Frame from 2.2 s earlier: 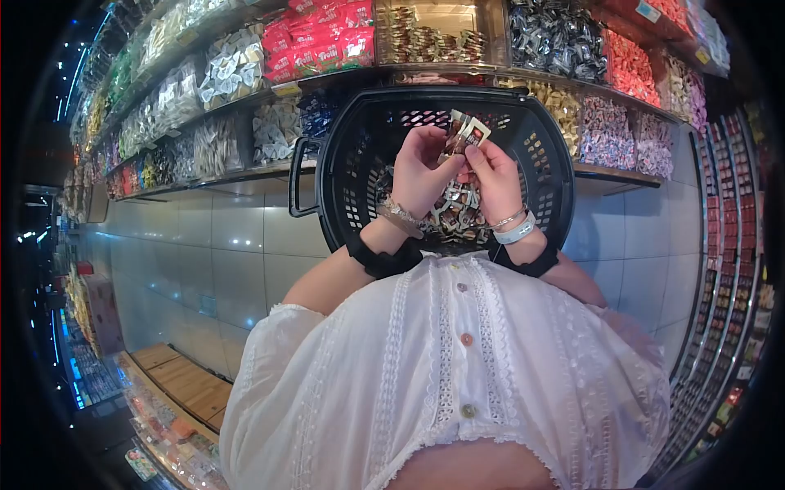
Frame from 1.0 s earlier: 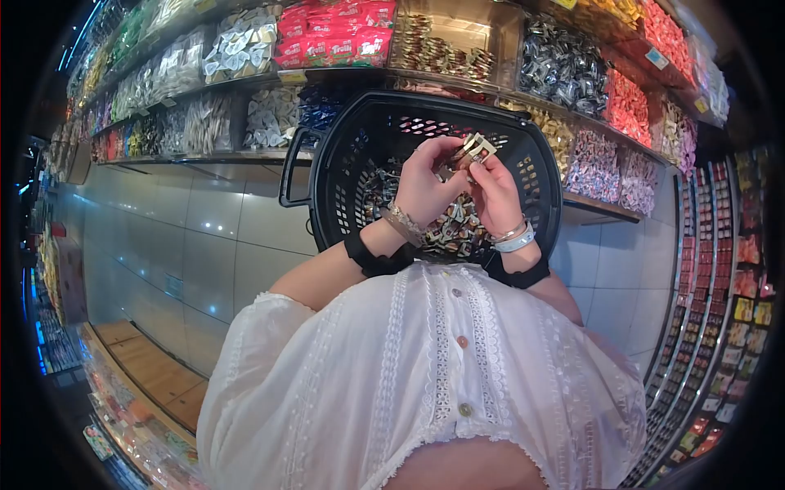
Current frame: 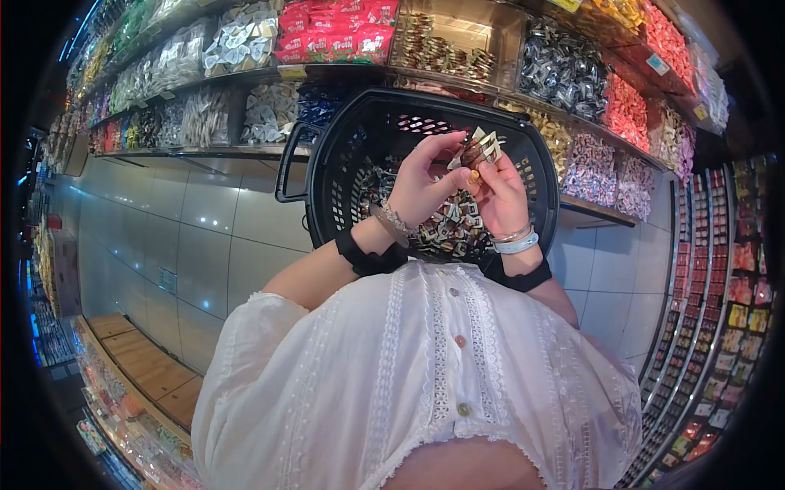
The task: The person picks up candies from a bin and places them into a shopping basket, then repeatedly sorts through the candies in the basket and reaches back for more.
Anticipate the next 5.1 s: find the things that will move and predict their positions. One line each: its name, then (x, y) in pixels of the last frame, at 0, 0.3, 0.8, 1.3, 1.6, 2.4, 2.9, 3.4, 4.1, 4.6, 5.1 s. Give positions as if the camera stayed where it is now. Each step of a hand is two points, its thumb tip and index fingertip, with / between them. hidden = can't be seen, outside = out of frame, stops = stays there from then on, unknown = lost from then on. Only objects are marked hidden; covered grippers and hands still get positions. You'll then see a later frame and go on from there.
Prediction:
stack of brown and cream candy packets: (480, 151) (494, 158) (484, 159) (501, 157) (474, 162) (460, 137) (474, 54) (489, 13) (494, 9) (497, 37) (549, 101)
left hand: (464, 173)/(464, 140) (451, 158)/(449, 131) (455, 168)/(460, 144) (454, 170)/(455, 151) (458, 167)/(463, 153) (454, 149)/(452, 119) (459, 65)/(458, 39) outside (428, 28)/(430, 16) (440, 23)/(441, 11) (237, 270)/(233, 258)
right hand: (486, 162)/(480, 143) (499, 164)/(498, 140) (483, 172)/(480, 132) (508, 152)/(502, 147) (488, 161)/(484, 161) (473, 156)/(474, 144) (468, 67)/(460, 65) (502, 12)/(489, 10) (490, 16)/(498, 23) (497, 39)/(495, 44) (556, 106)/(543, 98)

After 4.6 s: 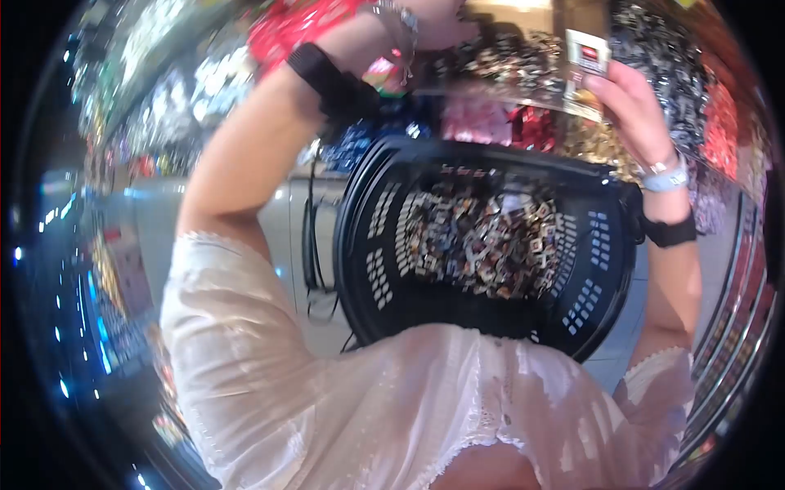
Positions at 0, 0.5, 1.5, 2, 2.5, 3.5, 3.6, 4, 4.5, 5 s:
stack of brown and cream candy packets: (586, 71) (652, 267) (648, 255) (645, 249) (666, 106) outside outside outside outside (467, 5)
left hand: (476, 33)/(474, 3) (287, 363)/(282, 344) unknown
right hand: (588, 80)/(581, 83) (657, 287)/(646, 251) unknown

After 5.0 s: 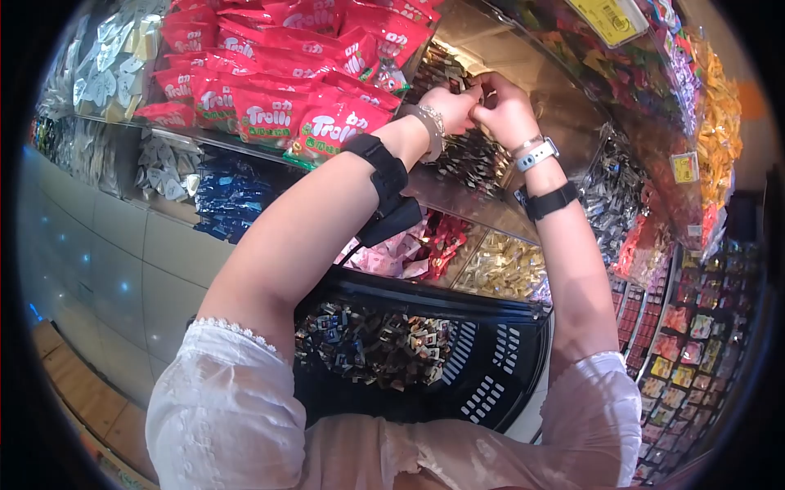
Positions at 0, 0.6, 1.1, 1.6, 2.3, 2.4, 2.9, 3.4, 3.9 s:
stack of brown and cream candy packets: (470, 88) (479, 62) hidden hidden hidden hidden hidden hidden hidden
brown and cream candy packet: hidden hidden (468, 107) (469, 110) (479, 123) (485, 140) (562, 211) outside hidden
left hand: (486, 91)/(463, 94) (493, 105)/(476, 131) (487, 113)/(471, 139) (488, 113)/(473, 138) (496, 138)/(472, 154) (502, 158)/(473, 166) (567, 245)/(540, 231) outside unknown
right hand: (471, 104)/(478, 85) (475, 71)/(483, 58) (456, 55)/(459, 45) (456, 53)/(456, 46) (474, 71)/(469, 58) (505, 83)/(501, 68) (638, 312)/(652, 312) (560, 478)/(571, 477) (408, 354)/(407, 336)

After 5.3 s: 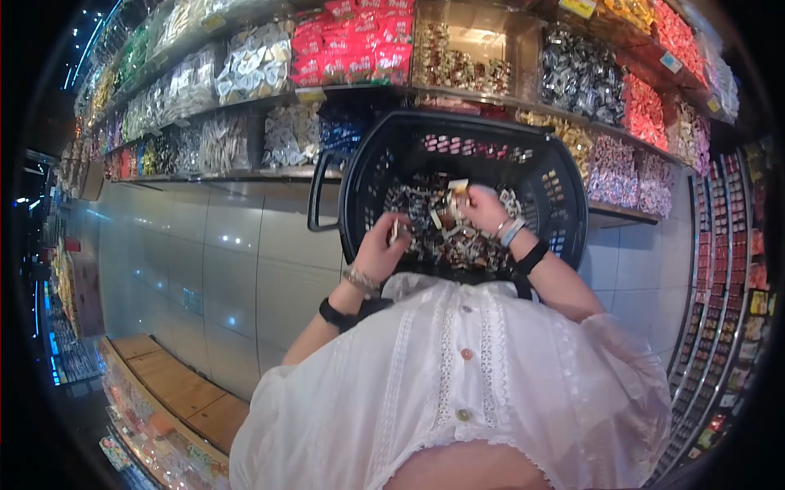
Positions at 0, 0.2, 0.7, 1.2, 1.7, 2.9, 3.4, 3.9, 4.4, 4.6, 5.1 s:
brown and cream candy packet: (394, 232) (395, 216) (403, 246) (410, 245) (435, 262) (435, 264) (439, 285) (506, 372) (514, 369) (518, 372) (516, 357)
handful of brown and cream candy packets: (457, 200) (454, 205) (446, 246) (466, 253) (469, 250) (458, 266) (466, 290) (526, 362) (532, 359) (536, 363) (534, 349)
left hand: (404, 236)/(406, 222) (403, 226)/(402, 202) (426, 248)/(420, 217) (425, 247)/(435, 229) (464, 267)/(456, 239) (463, 277)/(458, 242) (467, 299)/(476, 262) (504, 366)/(559, 344) (500, 361)/(565, 333) (502, 361)/(567, 333) (514, 346)/(567, 322)
right hand: (459, 207)/(457, 199) (456, 213)/(449, 200) (442, 256)/(442, 234) (465, 260)/(455, 247) (459, 265)/(454, 252) (456, 289)/(449, 275) (482, 295)/(481, 290) (477, 334)/(464, 319) (508, 339)/(496, 327) (510, 338)/(500, 326) (518, 323)/(508, 315)

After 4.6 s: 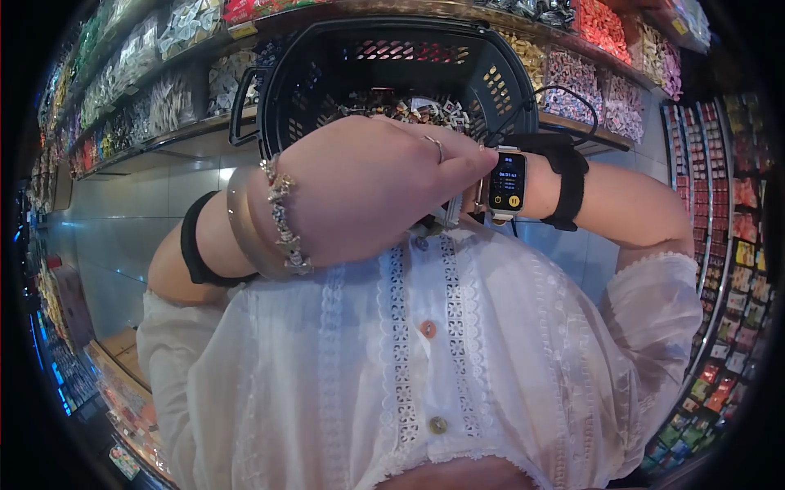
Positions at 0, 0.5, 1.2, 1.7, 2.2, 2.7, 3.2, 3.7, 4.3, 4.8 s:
brown and cream candy packet: (427, 225) (416, 198) (400, 159) (321, 90) (344, 87) (343, 95) (330, 80) (314, 51) (310, 66) (313, 67)
handful of brown and cream candy packets: (453, 211) (442, 183) (426, 145) (355, 106) (375, 103) (380, 94) (360, 63) outside outside outside
left hand: (400, 212)/(492, 155) (415, 188)/(491, 148) (397, 160)/(473, 82) (362, 95)/(355, 59) (339, 76)/(366, 62) (363, 96)/(370, 70) (353, 78)/(353, 73) (321, 50)/(325, 41) (316, 64)/(318, 58) (320, 67)/(322, 59)
right hand: (426, 199)/(412, 187) (440, 187)/(429, 181) (390, 158)/(383, 144) (376, 95)/(368, 88) (379, 97)/(378, 94) (399, 86)/(385, 86) (370, 71)/(360, 60) outside outside outside

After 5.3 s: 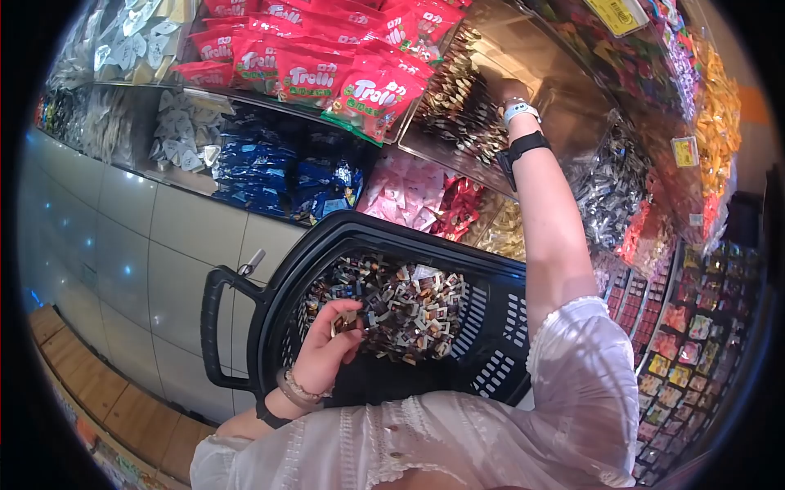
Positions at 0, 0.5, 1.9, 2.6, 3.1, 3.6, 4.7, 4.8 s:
brown and cream candy packet: (345, 323) (346, 323) (333, 319) (525, 69) (499, 90) (497, 91) hidden hidden
left hand: (358, 334)/(358, 306) (357, 334)/(359, 307) (352, 329)/(351, 283) (366, 341)/(364, 296) (367, 335)/(372, 304) (366, 333)/(375, 312) (324, 303)/(329, 291) (325, 302)/(329, 290)
right hand: (488, 84)/(494, 81) (487, 78)/(493, 81) (353, 346)/(338, 322) (522, 79)/(529, 68) (509, 104)/(503, 93) (497, 107)/(494, 92) (388, 306)/(385, 282) (374, 299)/(371, 273)

